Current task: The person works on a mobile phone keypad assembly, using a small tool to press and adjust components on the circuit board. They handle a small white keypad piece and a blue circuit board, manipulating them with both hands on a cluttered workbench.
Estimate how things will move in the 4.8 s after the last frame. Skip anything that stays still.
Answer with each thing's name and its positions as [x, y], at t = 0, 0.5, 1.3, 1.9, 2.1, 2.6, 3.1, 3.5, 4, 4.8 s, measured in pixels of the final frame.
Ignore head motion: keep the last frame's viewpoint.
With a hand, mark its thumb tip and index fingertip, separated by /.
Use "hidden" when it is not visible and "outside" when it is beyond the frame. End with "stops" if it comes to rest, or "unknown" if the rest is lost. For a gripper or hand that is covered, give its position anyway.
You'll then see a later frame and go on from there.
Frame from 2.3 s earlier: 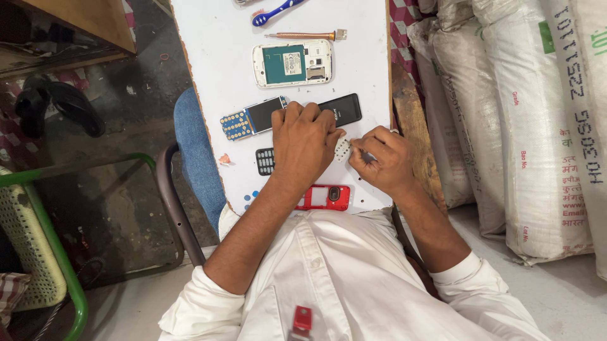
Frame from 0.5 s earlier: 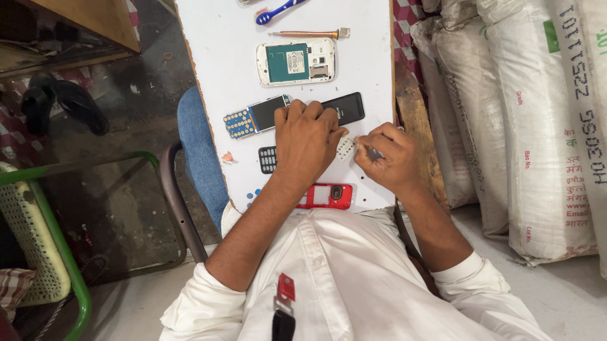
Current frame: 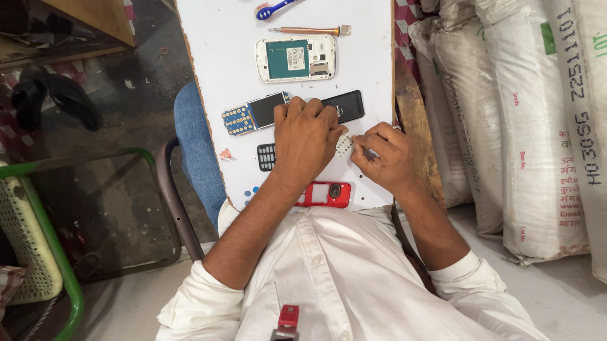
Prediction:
left hand: [344, 130]/[332, 126] [343, 130]/[333, 124] [348, 132]/[338, 126] [352, 133]/[353, 122] [353, 136]/[355, 124] [355, 136]/[358, 121] [357, 139]/[358, 121] [352, 137]/[352, 124] [338, 188]/[334, 150] [333, 180]/[334, 151]

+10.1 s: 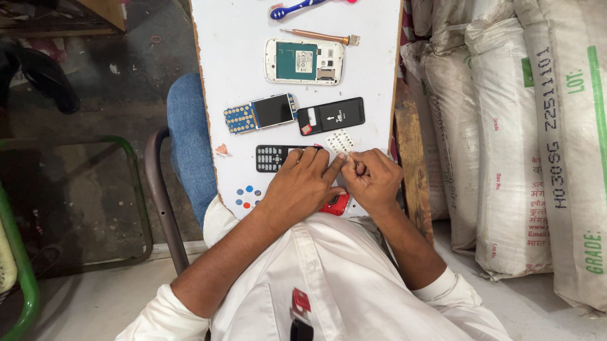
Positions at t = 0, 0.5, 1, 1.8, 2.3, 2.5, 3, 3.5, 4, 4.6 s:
tiny white cleaning swab: hidden hidden hidden hidden hidden hidden hidden [348, 156] [350, 149] [370, 138]
left hand: [341, 195]/[340, 156] [341, 195]/[340, 155] [340, 195]/[340, 155] [339, 194]/[340, 157] [338, 193]/[340, 156] [336, 193]/[339, 161] [328, 187]/[323, 172] [326, 186]/[321, 170] [322, 183]/[326, 155] [322, 169]/[326, 159]
right hand: [349, 156]/[353, 155] [352, 157]/[353, 155] [349, 156]/[352, 155] [355, 154]/[356, 150] [351, 156]/[353, 152] [350, 156]/[353, 154] [353, 156]/[354, 152] [352, 161]/[351, 154] [353, 157]/[356, 152] [371, 144]/[375, 135]

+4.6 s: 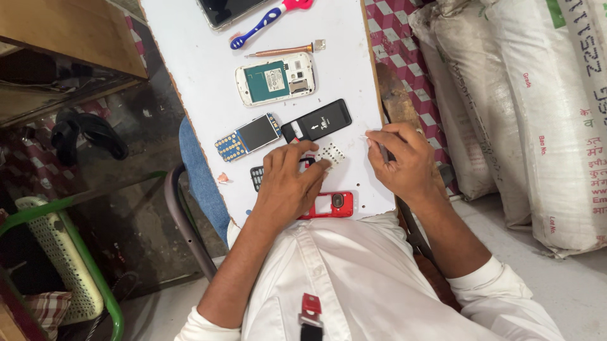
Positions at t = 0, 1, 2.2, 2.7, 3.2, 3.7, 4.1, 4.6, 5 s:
tiny white cleaning swab: [366, 135] [351, 161] [347, 163] [346, 162] [346, 164] [353, 153] stops
left hand: [323, 177]/[325, 166] [326, 186]/[335, 168] [322, 187]/[337, 164] stops
right hand: [369, 142]/[370, 132] [358, 165]/[357, 162] [351, 166]/[353, 163] [351, 164]/[353, 161] [351, 165]/[352, 164] [359, 156]/[359, 153] stops

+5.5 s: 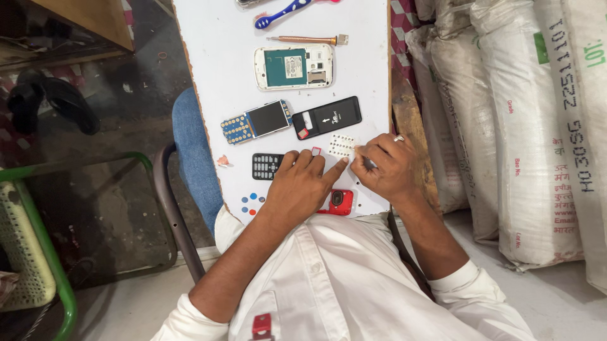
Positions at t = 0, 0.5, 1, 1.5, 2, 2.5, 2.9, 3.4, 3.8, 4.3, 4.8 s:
right hand: [358, 152]/[361, 153] [363, 151]/[365, 148] [360, 149]/[359, 142] [366, 148]/[362, 142] [366, 147]/[363, 140] [359, 148]/[358, 144] [360, 151]/[362, 147] stops

